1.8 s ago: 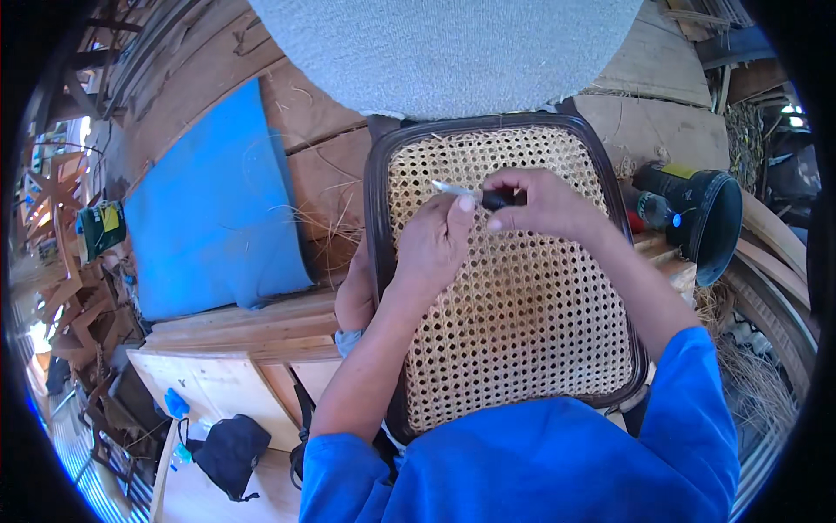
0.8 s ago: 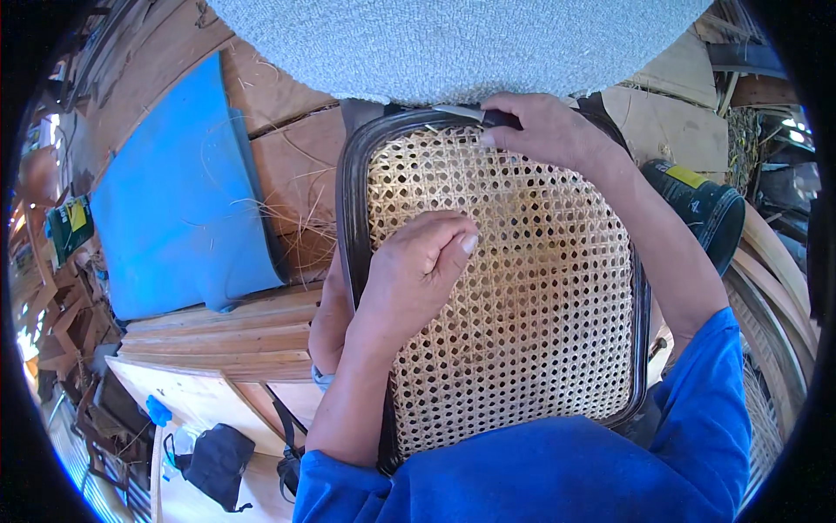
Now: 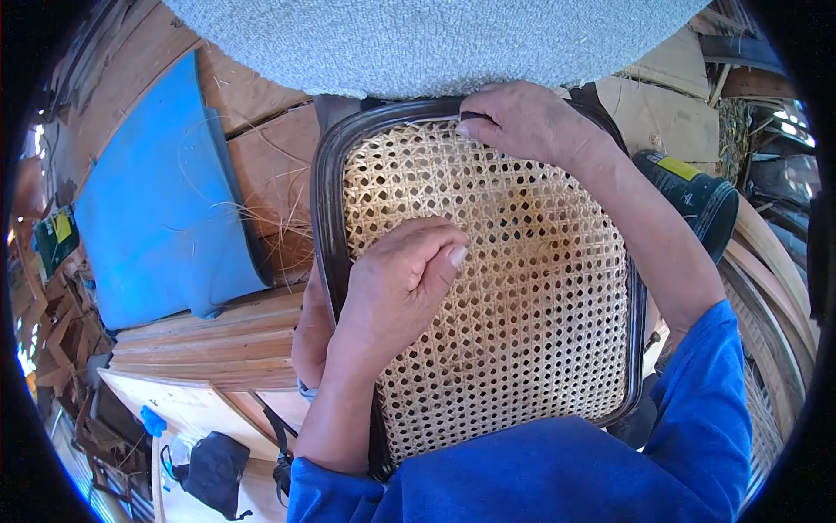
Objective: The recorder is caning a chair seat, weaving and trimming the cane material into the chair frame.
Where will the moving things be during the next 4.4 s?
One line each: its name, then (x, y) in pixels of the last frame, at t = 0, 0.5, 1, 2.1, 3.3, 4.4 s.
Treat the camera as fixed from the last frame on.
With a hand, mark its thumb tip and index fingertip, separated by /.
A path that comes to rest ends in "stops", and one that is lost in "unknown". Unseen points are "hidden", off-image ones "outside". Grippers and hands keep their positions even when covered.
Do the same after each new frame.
small knife with dark handle: (466, 116) (452, 120) (450, 122) (426, 127) (437, 118) (413, 141)
wooden chair with woven cane panel and grey cushion: (486, 268) (486, 268) (486, 268) (486, 268) (484, 276) (472, 279)
left hand: (459, 251)/(455, 238) (464, 249)/(458, 236) (451, 244)/(451, 231) (448, 239)/(446, 229) (343, 138)/(354, 117) (362, 143)/(375, 128)
right hand: (463, 126)/(471, 117) (459, 132)/(487, 137) (459, 132)/(475, 130) (434, 137)/(456, 133) (443, 142)/(456, 144) (435, 167)/(439, 156)

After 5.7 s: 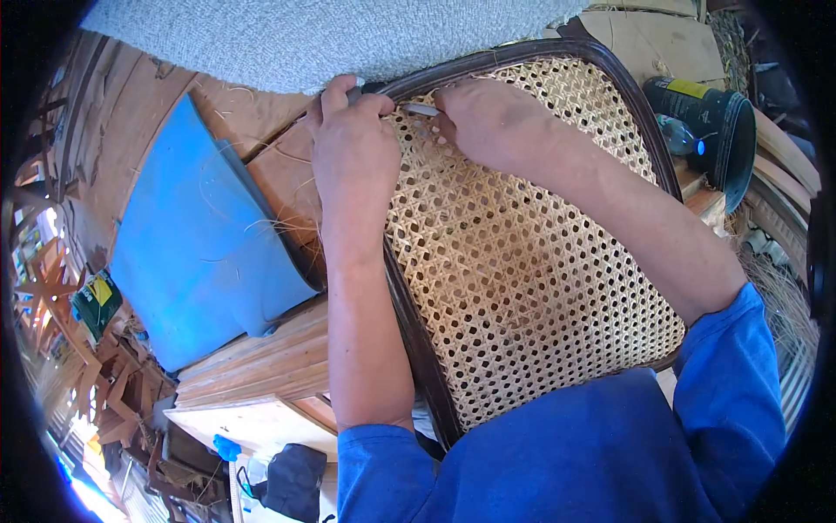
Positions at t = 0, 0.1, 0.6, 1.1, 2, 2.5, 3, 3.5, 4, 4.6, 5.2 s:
small knife with dark handle: (430, 111) (427, 110) (415, 110) (416, 97) (425, 98) (421, 97) (433, 94) (444, 92) (431, 94) (411, 96) (409, 105)
wooden chair with woven cane panel and grey cushion: (522, 235) (524, 236) (522, 233) (519, 232) (525, 225) (524, 224) (529, 225) (522, 229) (522, 229) (519, 222) (519, 212)
left hand: (374, 123)/(378, 107) (375, 124)/(379, 108) (369, 125)/(381, 111) (366, 123)/(381, 108) (375, 126)/(387, 104) (375, 124)/(386, 102) (385, 120)/(398, 100) (329, 124)/(329, 100) (319, 109)/(317, 110) (347, 122)/(319, 113) (349, 120)/(319, 110)
right hand: (444, 121)/(458, 116) (443, 123)/(454, 116) (451, 135)/(444, 115) (444, 118)/(447, 103) (451, 107)/(460, 106) (448, 118)/(456, 113) (453, 110)/(444, 107) (458, 98)/(473, 94) (464, 96)/(471, 97) (413, 102)/(438, 96) (439, 113)/(449, 114)

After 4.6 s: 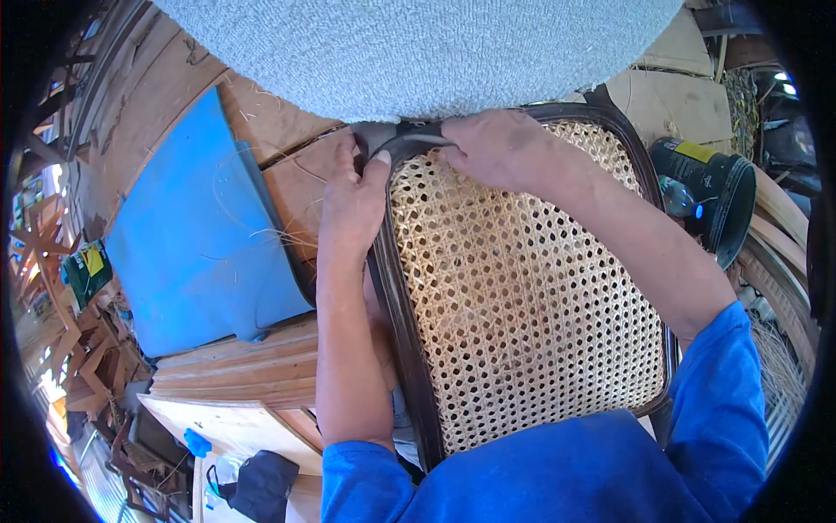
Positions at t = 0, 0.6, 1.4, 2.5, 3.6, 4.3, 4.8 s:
small knife with dark handle: (441, 140) (438, 148) (513, 108) (708, 284) (685, 285) (685, 278) (607, 388)
wooden chair with woven cane panel and grey cushion: (522, 272) (526, 262) (522, 267) (543, 302) (561, 343) (571, 338) (584, 382)
left hand: (378, 154)/(349, 138) (381, 153)/(350, 136) (393, 169)/(376, 156) (381, 164)/(349, 145) (558, 356)/(531, 321) (554, 346)/(527, 313) (594, 400)/(603, 364)
right hand: (443, 147)/(466, 143) (464, 160)/(473, 162) (498, 121)/(506, 103) (711, 274)/(703, 259) (687, 276)/(678, 273) (686, 278)/(678, 266) (604, 408)/(603, 388)

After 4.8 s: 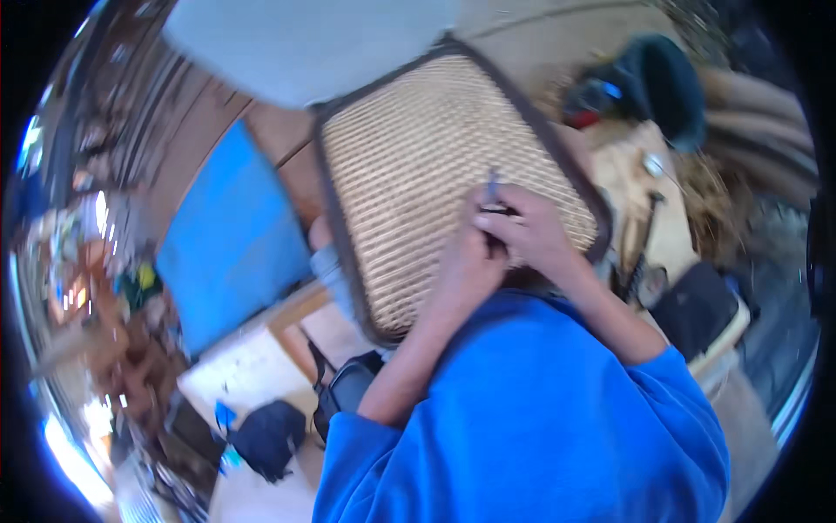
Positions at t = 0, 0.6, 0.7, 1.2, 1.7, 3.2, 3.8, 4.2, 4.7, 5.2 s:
small knife with dark handle: (492, 209) (297, 242) (297, 237) (294, 205) (292, 158) (470, 218) (435, 217) (429, 216) (540, 240) (517, 250)
wooden chair with woven cane panel and grey cushion: (438, 186) (466, 179) (472, 175) (481, 165) (446, 173) (442, 183) stops
thin cane strand: hidden hidden hidden (330, 196) (309, 159) (483, 74) (388, 84) (442, 58) (581, 118) (551, 141)
round metal tin lid: hidden hidden hidden hidden hidden (645, 249) (645, 275) (645, 284) (605, 201) (588, 181)
left hand: (496, 234)/(484, 193) (302, 242)/(307, 248) (322, 244)/(323, 247) (342, 188)/(342, 191) (298, 158)/(298, 174) (491, 209)/(494, 210) (447, 186)/(449, 194) (447, 188)/(446, 178) (562, 249)/(559, 259) (543, 241)/(537, 253)
right hand: (483, 217)/(479, 203) (563, 138)/(563, 131) (571, 136)/(572, 131) (575, 140)/(579, 138) (502, 136)/(502, 123) (497, 220)/(494, 232) (612, 203)/(606, 201) (645, 281)/(656, 258) (631, 189)/(625, 192) (612, 173)/(613, 169)

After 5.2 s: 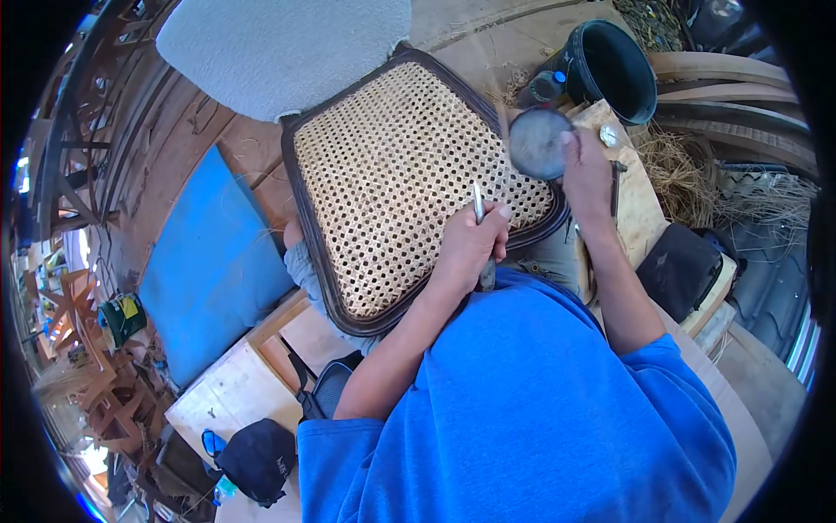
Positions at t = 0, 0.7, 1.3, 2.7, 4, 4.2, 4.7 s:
small knife with dark handle: (481, 220) (480, 210) (364, 296) (491, 130) (474, 232) (479, 232) (499, 237)
thin cane strand: (499, 111) (528, 77) (493, 200) (541, 88) (529, 210) (556, 202) (605, 225)
round metal tin lid: (541, 144) (492, 155) (628, 117) (545, 79) (629, 235) (632, 243) (632, 243)
left hand: (505, 207)/(502, 220) (499, 186)/(498, 206) (389, 280)/(407, 250) (535, 113)/(518, 129) (489, 234)/(490, 235) (493, 237)/(492, 240) (513, 241)/(503, 247)
right hand: (564, 135)/(565, 134) (516, 164)/(517, 146) (630, 122)/(639, 117) (549, 58)/(532, 39) (567, 208)/(562, 197) (532, 208)/(523, 210) (531, 231)/(527, 210)

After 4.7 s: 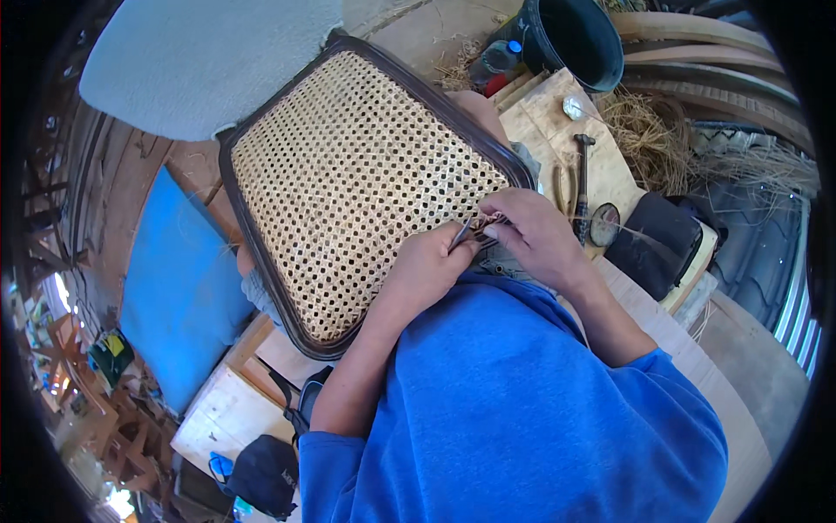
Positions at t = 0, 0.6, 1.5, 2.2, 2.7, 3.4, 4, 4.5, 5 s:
small knife with dark handle: (457, 241) (458, 118) (437, 186) (448, 168) (426, 159) (420, 195) (523, 162) (509, 168) (503, 168)
wooden chair with woven cane panel and grey cushion: (359, 183) (366, 173) (372, 175) (372, 175) (360, 193) (352, 192) (358, 188) (351, 188) (342, 186)
thin cane strand: (575, 220) (501, 149) (503, 158) (517, 164) (532, 156) (492, 177) hidden hidden hidden
left hand: (473, 244)/(463, 250) (465, 133)/(450, 135) (426, 125)/(454, 145) (459, 187)/(465, 160) (436, 163)/(433, 144) (396, 147)/(439, 161) (472, 194)/(468, 170) (479, 187)/(473, 157) (473, 182)/(469, 156)
right hand: (491, 234)/(485, 211) (523, 173)/(524, 172) (503, 179)/(502, 177) (512, 181)/(508, 181) (515, 169)/(508, 171) (487, 194)/(484, 185) (531, 189)/(532, 163) (515, 177)/(527, 182) (507, 196)/(518, 195)

